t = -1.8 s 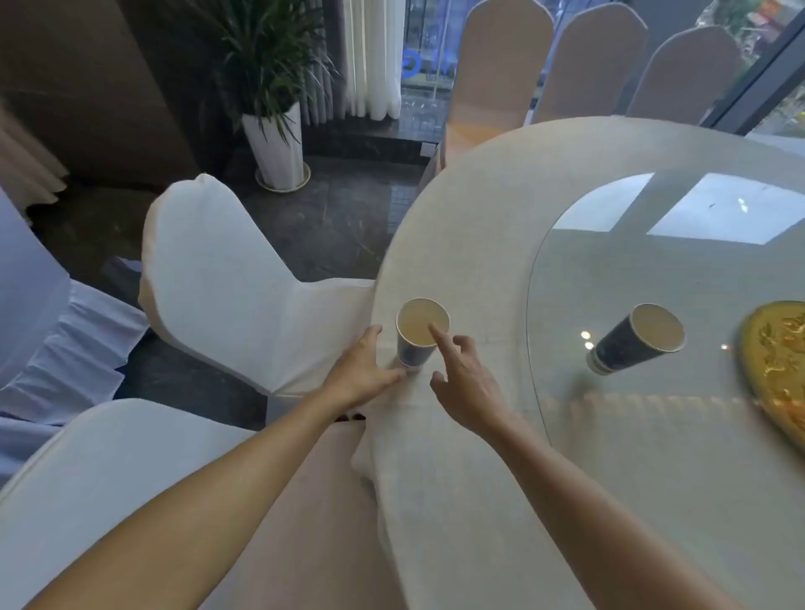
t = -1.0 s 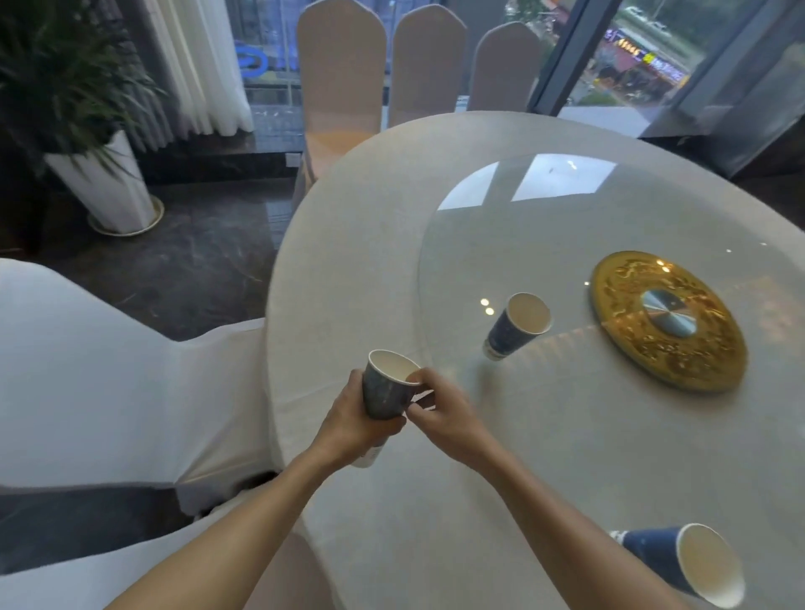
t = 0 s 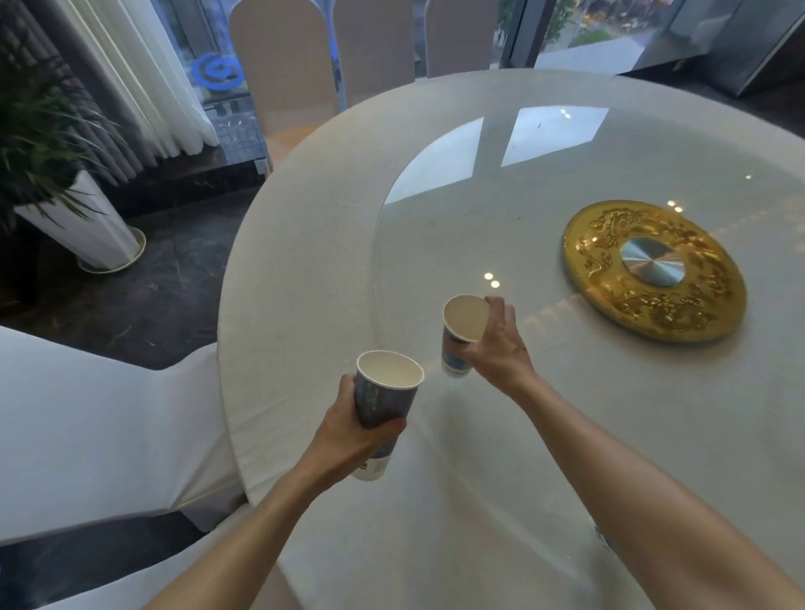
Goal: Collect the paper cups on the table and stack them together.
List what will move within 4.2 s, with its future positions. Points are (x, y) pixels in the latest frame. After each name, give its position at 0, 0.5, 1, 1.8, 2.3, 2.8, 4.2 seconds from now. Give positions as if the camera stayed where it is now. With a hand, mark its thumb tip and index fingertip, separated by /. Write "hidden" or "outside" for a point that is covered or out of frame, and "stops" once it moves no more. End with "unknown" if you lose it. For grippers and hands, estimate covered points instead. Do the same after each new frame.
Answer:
blue paper cup: (382, 409) (417, 407) (531, 561) outside outside outside outside
blue paper cup: (462, 332) (458, 518) outside outside outside outside outside
blue paper cup: (648, 534) (648, 534) (648, 534) (648, 534) (686, 559) outside outside
left hand: (400, 421)/(372, 384) (442, 417)/(413, 377) outside/(523, 539) outside outside/(613, 600) outside outside
right hand: (445, 341)/(482, 302) (435, 527)/(471, 456) outside/(545, 587) (678, 594)/(724, 518) (722, 571)/(739, 521) outside outside

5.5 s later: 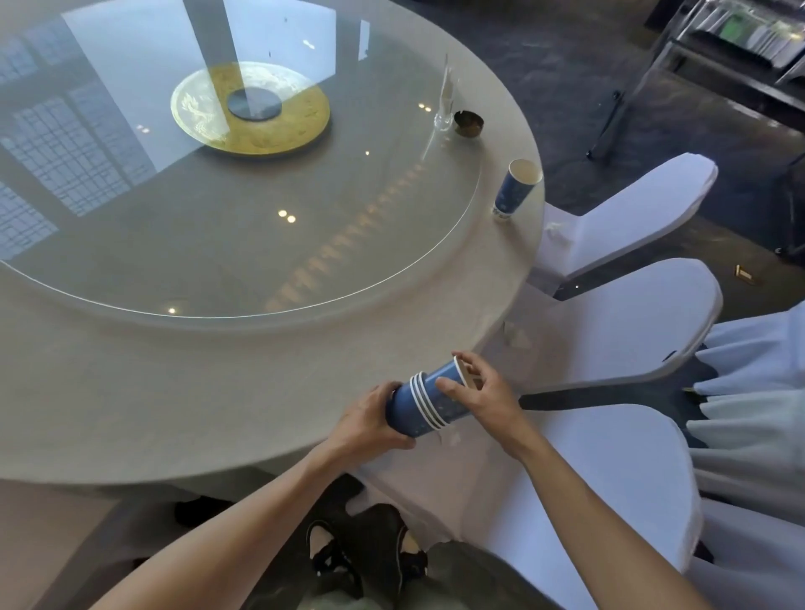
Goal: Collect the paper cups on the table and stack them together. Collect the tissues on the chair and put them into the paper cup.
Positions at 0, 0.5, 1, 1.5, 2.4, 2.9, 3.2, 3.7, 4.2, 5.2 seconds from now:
blue paper cup: (418, 402) (447, 458) hidden hidden hidden hidden hidden hidden hidden hidden
blue paper cup: (402, 411) (438, 466) (419, 481) (418, 494) (604, 496) (580, 406) (568, 382) (564, 351) (541, 352) (627, 262)
blue paper cup: (426, 400) (450, 456) hidden hidden hidden hidden hidden hidden hidden hidden
blue paper cup: (449, 385) (458, 452) (432, 465) (431, 477) (611, 469) (582, 385) (569, 363) (557, 335) (534, 338) (622, 247)
crumpled white tissue: hidden hidden (451, 429) (460, 447) (654, 477) hidden hidden hidden hidden hidden
crumpled white tissue: (516, 335) (516, 335) (516, 335) (516, 335) (516, 335) (516, 335) (516, 335) (516, 335) (543, 312) (625, 243)
left hand: (416, 442)/(407, 387) (451, 497)/(433, 446) (433, 499)/(419, 461) (432, 513)/(420, 471) (626, 517)/(603, 463) (602, 419)/(572, 390) (589, 391)/(557, 366) (582, 350)/(548, 339) (556, 349)/(523, 345) (645, 259)/(612, 252)
right hand: (439, 383)/(451, 356) (452, 448)/(447, 424) (454, 443)/(451, 417) (457, 450)/(456, 449) (662, 477)/(638, 468) (639, 354)/(622, 354) (602, 329)/(582, 317) (559, 325)/(532, 308) (534, 348)/(517, 347) (634, 236)/(622, 236)

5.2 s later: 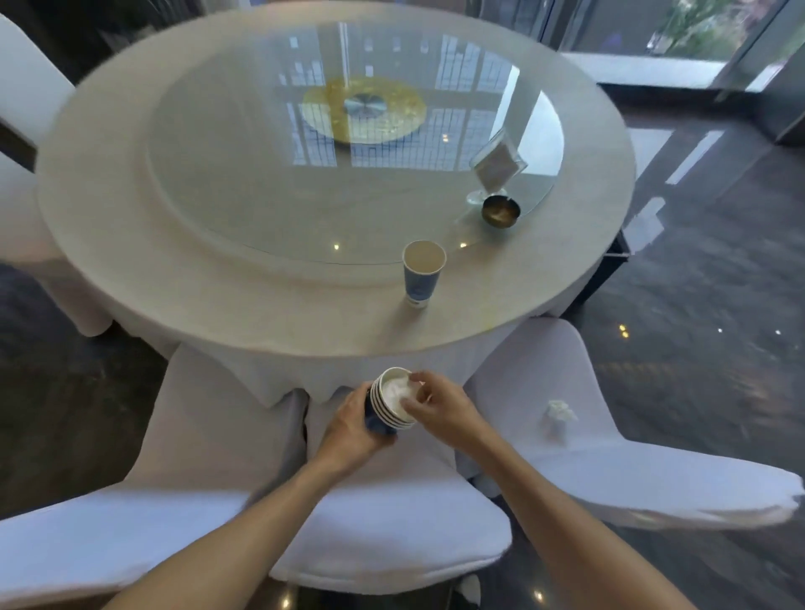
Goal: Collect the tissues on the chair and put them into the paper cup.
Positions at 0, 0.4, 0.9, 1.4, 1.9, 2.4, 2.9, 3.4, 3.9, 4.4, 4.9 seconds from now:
blue paper cup: (379, 416) (425, 438) (389, 376) (378, 347) (488, 273) (640, 353) hidden hidden hidden hidden hidden
blue paper cup: (395, 397) (436, 410) (383, 337) (368, 307) (465, 222) (631, 312) (622, 336) (558, 364) (542, 390) (613, 354) (742, 295)
blue paper cup: (421, 273) (421, 273) (421, 273) (424, 274) (526, 343) (633, 385) (605, 390) (543, 393) (528, 415) (590, 378) (710, 325)
crumpled white tissue: (398, 395) (436, 414) (386, 343) (371, 311) (498, 316) (636, 321) (622, 343) (555, 368) (539, 392) (610, 356) hidden
crumpled white tissue: (558, 415) (558, 415) (558, 415) (558, 415) (558, 415) (558, 415) (558, 415) (558, 415) (557, 421) (635, 321) (769, 287)
left hand: (399, 437)/(386, 394) (448, 458)/(422, 412) (406, 375)/(377, 353) (395, 334)/(360, 323) (501, 264)/(464, 246) (671, 365)/(624, 332) (631, 392)/(605, 353) (571, 401)/(543, 372) (547, 419)/(522, 393) (623, 386)/(593, 355) (758, 333)/(725, 299)
right hand: (409, 396)/(410, 389) (464, 410)/(449, 415) (416, 286)/(443, 244) (420, 280)/(439, 251) (519, 346)/(537, 313) (643, 383)/(645, 346) (637, 374)/(617, 346) (577, 382)/(570, 367) (567, 424)/(559, 418) (630, 319)/(631, 323) (772, 286)/(759, 283)

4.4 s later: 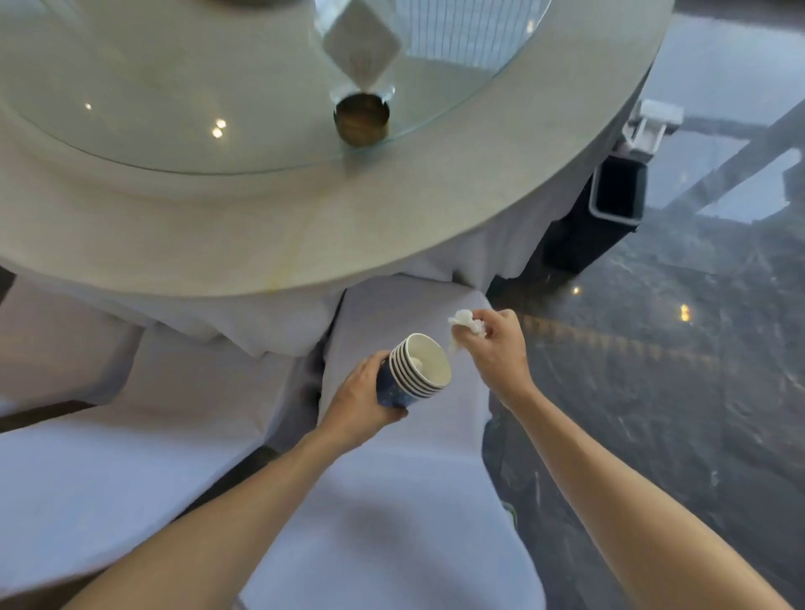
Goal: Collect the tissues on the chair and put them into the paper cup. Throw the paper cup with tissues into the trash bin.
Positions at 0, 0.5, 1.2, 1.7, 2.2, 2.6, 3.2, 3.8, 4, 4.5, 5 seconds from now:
blue paper cup: (425, 362) (519, 312) (539, 229) (586, 141) (720, 103) (724, 103) (627, 191) (607, 219) (599, 212) (605, 210) (609, 208)
blue paper cup: (395, 384) (535, 382) (572, 264) (635, 136) hidden hidden hidden hidden hidden hidden hidden
crumpled white tissue: (465, 325) (638, 352) (666, 179) (680, 86) outside outside (657, 153) (628, 187) (622, 181) hidden hidden
left hand: (411, 410)/(398, 356) (565, 413)/(533, 336) (623, 268)/(561, 218) (654, 162)/(594, 119) outside/(786, 45) (797, 59)/(754, 52) (645, 161)/(634, 163) (628, 189)/(621, 195) (630, 188)/(619, 196) (718, 98)/(689, 99) outside
right hand: (459, 320)/(463, 326) (605, 338)/(597, 325) (622, 206)/(602, 251) (703, 75)/(698, 119) outside outside/(801, 47) (670, 152)/(663, 155) (643, 190)/(634, 197) (645, 192)/(635, 201) (746, 111)/(726, 121) outside

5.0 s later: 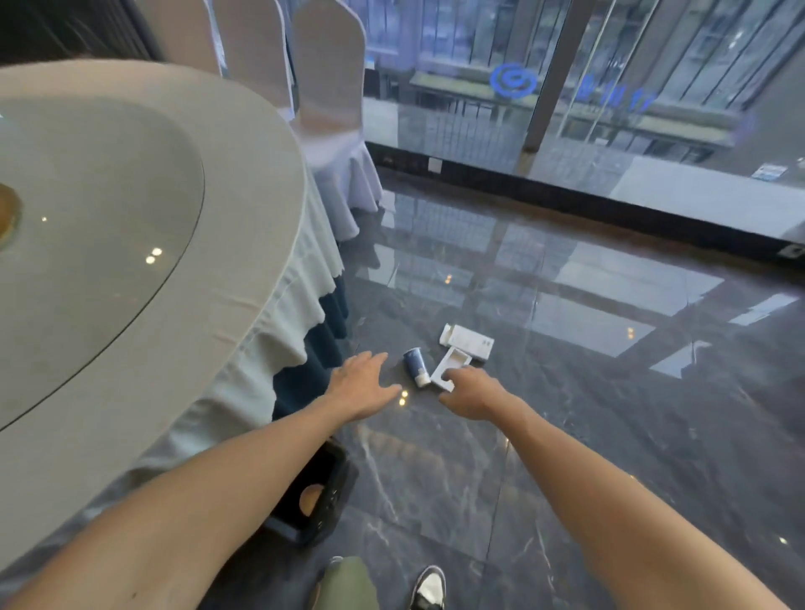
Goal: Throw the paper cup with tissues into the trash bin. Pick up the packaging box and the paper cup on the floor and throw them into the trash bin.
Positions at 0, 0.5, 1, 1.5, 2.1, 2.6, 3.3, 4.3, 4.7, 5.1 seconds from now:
blue paper cup: (416, 366) (416, 366) (416, 366) (416, 366) (416, 366) (416, 366) (416, 366) (436, 363) (442, 373) (435, 332)
white packaging box: (469, 341) (469, 341) (469, 341) (469, 341) (469, 341) (478, 333) (423, 313) (407, 336) (412, 345) (413, 345)
white box tray: (450, 367) (450, 367) (450, 367) (450, 367) (450, 367) (457, 362) (409, 324) (392, 333) (396, 342) (399, 340)
left hand: (405, 381)/(386, 347) (466, 292)/(445, 266) (466, 271)/(445, 259) (467, 319)/(445, 309) (461, 360)/(447, 347) (453, 351)/(448, 349) (408, 311)/(407, 318) (408, 331)/(393, 329) (413, 341)/(398, 340) (414, 342)/(400, 340)
right hand: (445, 385)/(449, 377) (499, 285)/(506, 263) (501, 266)/(509, 248) (479, 310)/(484, 291) (472, 349)/(476, 332) (471, 339)/(491, 330) (421, 319)/(433, 309) (430, 348)/(429, 344) (443, 356)/(442, 359) (440, 332)/(440, 335)

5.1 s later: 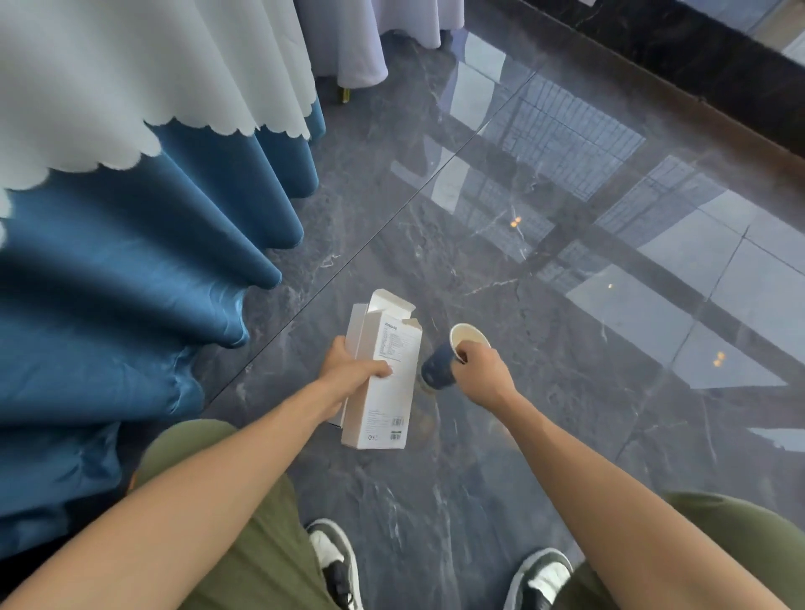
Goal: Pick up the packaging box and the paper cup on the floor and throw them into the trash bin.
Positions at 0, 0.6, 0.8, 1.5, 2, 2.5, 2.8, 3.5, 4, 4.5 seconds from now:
white packaging box: (385, 377) hidden hidden hidden hidden hidden outside outside outside outside

